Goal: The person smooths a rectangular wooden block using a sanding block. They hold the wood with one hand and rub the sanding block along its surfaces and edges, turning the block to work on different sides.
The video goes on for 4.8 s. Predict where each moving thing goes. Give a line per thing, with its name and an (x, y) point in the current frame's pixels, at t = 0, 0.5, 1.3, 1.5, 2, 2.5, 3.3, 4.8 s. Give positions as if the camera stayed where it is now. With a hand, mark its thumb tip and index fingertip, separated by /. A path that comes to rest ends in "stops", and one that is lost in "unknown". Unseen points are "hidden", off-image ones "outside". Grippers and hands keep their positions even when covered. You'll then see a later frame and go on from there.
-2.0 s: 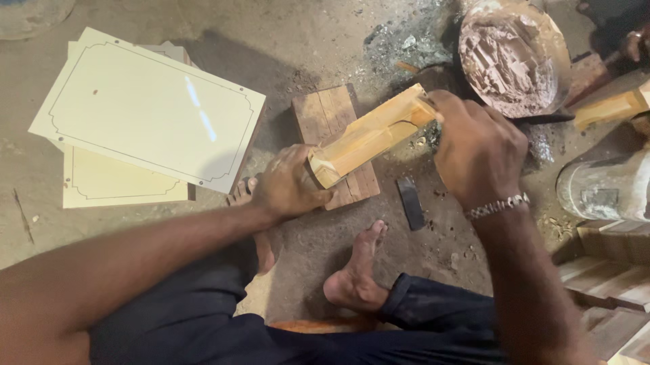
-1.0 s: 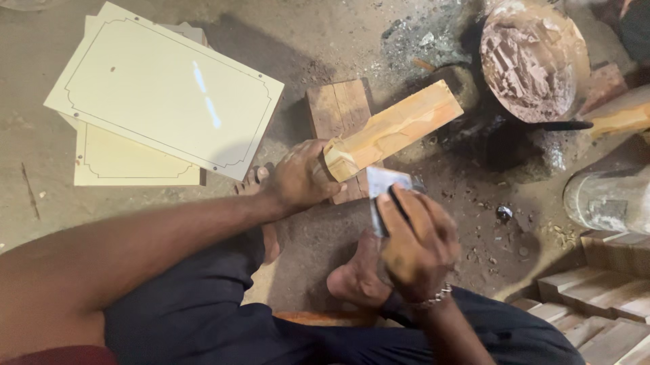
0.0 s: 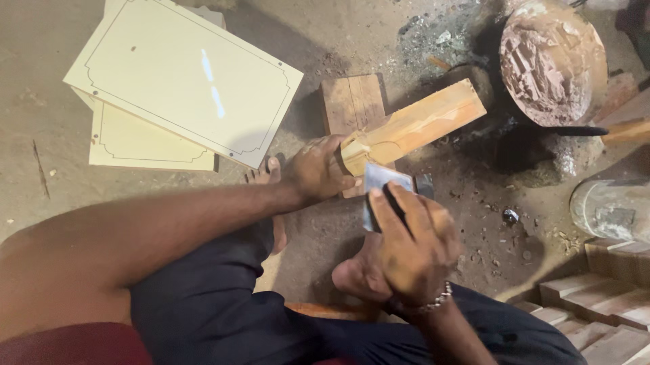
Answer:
rectangular wooden block: (414, 126) (413, 131) (450, 125) (401, 144) (367, 142) (360, 141) (366, 113) (362, 118)
flat metal scraper blade: (387, 195) (374, 175) (562, 257) (634, 271) (508, 213) (475, 205) (434, 198) (397, 176)
left hand: (354, 182)/(344, 138) (356, 181)/(350, 141) (399, 155)/(401, 110) (384, 144)/(414, 130) (349, 170)/(379, 175) (381, 162)/(347, 96) (373, 110)/(352, 85) (367, 104)/(353, 81)
right hand: (375, 214)/(378, 194) (387, 190)/(375, 169) (577, 267)/(573, 250) outside (523, 221)/(515, 208) (490, 213)/(485, 206) (432, 207)/(444, 198) (411, 187)/(404, 173)

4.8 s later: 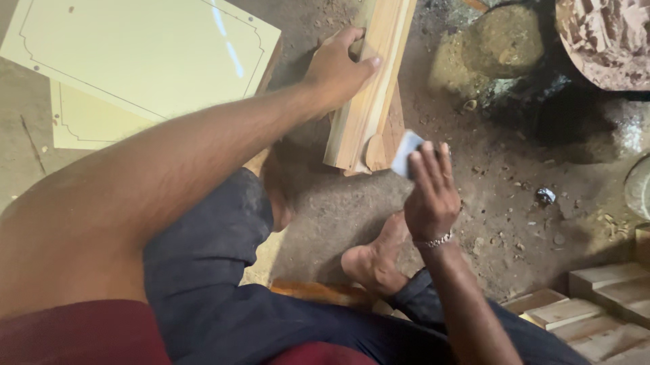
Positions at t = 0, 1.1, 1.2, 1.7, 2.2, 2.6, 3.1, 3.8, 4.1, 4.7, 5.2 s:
rectangular wooden block: (372, 79) (368, 76) (368, 76) (387, 74) (387, 74) (403, 111) (393, 125) (390, 137) (404, 120) (391, 128) (389, 130)
flat metal scraper blade: (409, 155) (355, 159) (359, 178) (460, 200) (481, 220) (534, 233) (497, 204) (482, 123) (488, 127) (526, 110) (442, 142)
left hand: (378, 61)/(363, 29) (376, 53)/(358, 21) (373, 54)/(358, 24) (361, 48)/(396, 22) (373, 84)/(405, 94) (400, 128)/(404, 86) (394, 159)/(393, 90) (329, 178)/(320, 129) (334, 177)/(325, 130) (313, 195)/(303, 139) (313, 191)/(301, 145)
right hand: (426, 169)/(418, 153) (371, 161)/(356, 153) (374, 183)/(360, 179) (458, 208)/(459, 190) (491, 229)/(489, 211) (537, 244)/(547, 229) (504, 212)/(512, 201) (481, 132)/(490, 111) (479, 149)/(483, 131) (519, 113)/(532, 103) (448, 133)/(438, 120)

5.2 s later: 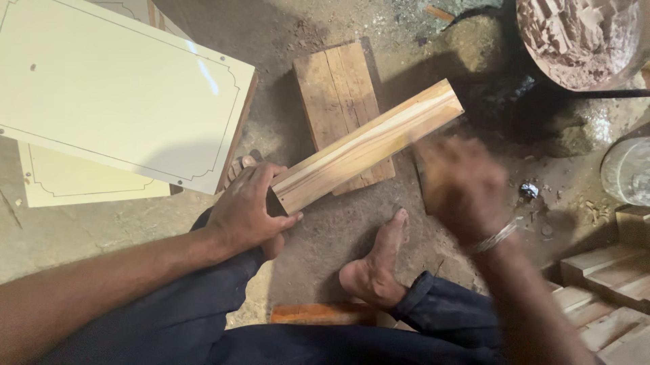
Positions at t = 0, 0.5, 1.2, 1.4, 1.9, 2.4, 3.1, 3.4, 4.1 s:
rectangular wooden block: (367, 146) (382, 147) (371, 144) (367, 143) (370, 140) (377, 137) (380, 134) (382, 135) (372, 139)
flat metal scraper blade: (420, 157) (484, 155) (455, 124) (437, 104) (477, 117) (540, 71) (573, 65) outside (625, 2)
left hand: (298, 217)/(280, 172) (315, 221)/(295, 178) (318, 224)/(297, 180) (316, 220)/(299, 170) (316, 217)/(300, 168) (316, 219)/(302, 167) (317, 218)/(304, 166) (314, 225)/(301, 171) (319, 212)/(298, 174)
right hand: (425, 148)/(414, 136) (481, 163)/(480, 154) (463, 130)/(456, 118) (453, 107)/(440, 100) (482, 137)/(472, 119) (546, 80)/(542, 64) (572, 72)/(564, 72) outside (631, 4)/(639, 2)

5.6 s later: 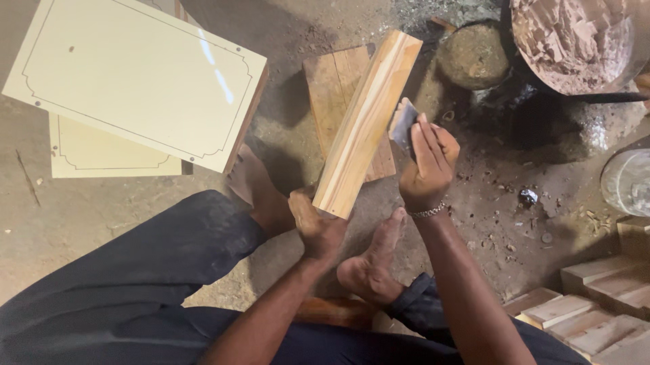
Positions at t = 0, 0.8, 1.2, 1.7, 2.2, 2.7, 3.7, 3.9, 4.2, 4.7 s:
flat metal scraper blade: (406, 127) (439, 120) (415, 72) (342, 203) (386, 184) (343, 230) (325, 239) (396, 214) (443, 221) (516, 233)
left hand: (346, 203)/(321, 191) (348, 197)/(321, 182) (347, 200)/(307, 185) (335, 207)/(311, 190) (281, 192)/(275, 178) (274, 185)/(267, 172) (256, 168)/(245, 156) (274, 109)/(271, 91) (366, 140)/(397, 147) (358, 147)/(384, 149)
right hand: (420, 146)/(416, 125) (440, 134)/(449, 130) (431, 88)/(424, 66) (356, 206)/(344, 199) (388, 190)/(386, 183) (337, 251)/(338, 233) (333, 265)/(333, 234) (399, 219)/(396, 215) (456, 227)/(450, 206) (528, 244)/(526, 227)

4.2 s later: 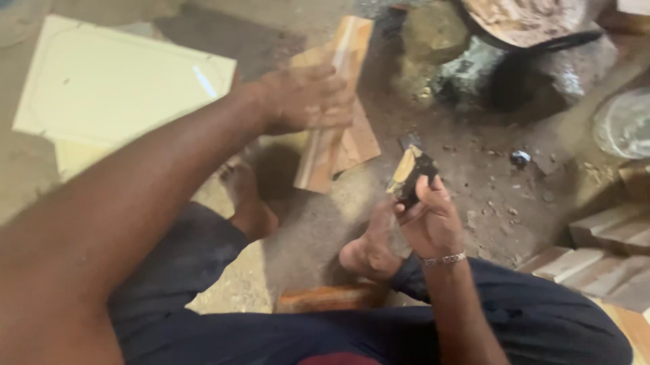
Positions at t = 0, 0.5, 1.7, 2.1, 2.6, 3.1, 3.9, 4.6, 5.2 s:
rectangular wooden block: (333, 104) (333, 103) (331, 126) (327, 136) (328, 138) (337, 138) (343, 135) stops
flat metal scraper blade: (412, 176) (484, 175) (425, 96) (398, 78) (394, 84) (429, 97) (387, 46) (361, 101) (399, 122)
left hand: (327, 115)/(356, 116) (324, 125)/(350, 123) (317, 209)/(261, 146) (302, 215)/(263, 178) (299, 206)/(274, 179) (315, 213)/(289, 194) (323, 208)/(295, 189) stops
right hand: (424, 179)/(416, 162) (497, 183)/(491, 168) (423, 104)/(428, 91) (402, 100)/(400, 76) (400, 106)/(393, 85) (422, 101)/(432, 97) (404, 50)/(402, 34) (374, 104)/(361, 100) (404, 126)/(399, 127)

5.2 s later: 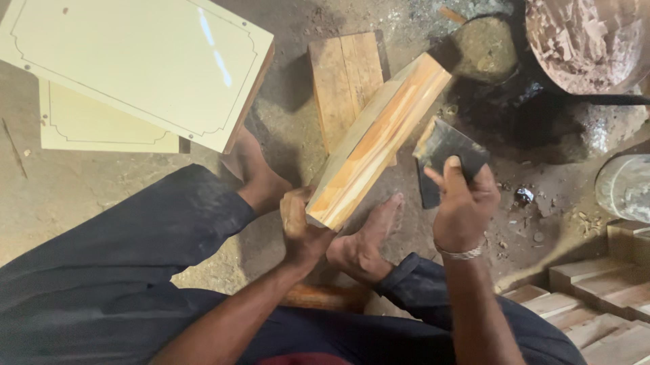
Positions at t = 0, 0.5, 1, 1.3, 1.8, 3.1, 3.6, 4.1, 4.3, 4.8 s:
rectangular wooden block: (378, 142) (376, 134) (383, 130) (381, 130) (380, 129) (380, 127) (401, 141) (434, 131) (422, 125) (425, 94)
flat metal scraper blade: (450, 151) (372, 197) (384, 155) (357, 203) (349, 226) (420, 215) (471, 230) (545, 251) (540, 248) (577, 253)
left hand: (341, 214)/(317, 191) (338, 204)/(315, 184) (336, 211)/(314, 182) (335, 211)/(314, 181) (333, 211)/(313, 181) (339, 209)/(312, 178) (344, 212)/(329, 175) (437, 141)/(459, 136) (409, 137)/(458, 143) (404, 62)/outside
right hand: (455, 158)/(448, 156) (379, 215)/(368, 202) (395, 165)/(386, 146) (374, 210)/(367, 200) (321, 248)/(340, 226) (428, 222)/(426, 209) (483, 241)/(480, 226) (560, 261)/(565, 247) (549, 257)/(558, 244) (590, 267)/(599, 252)

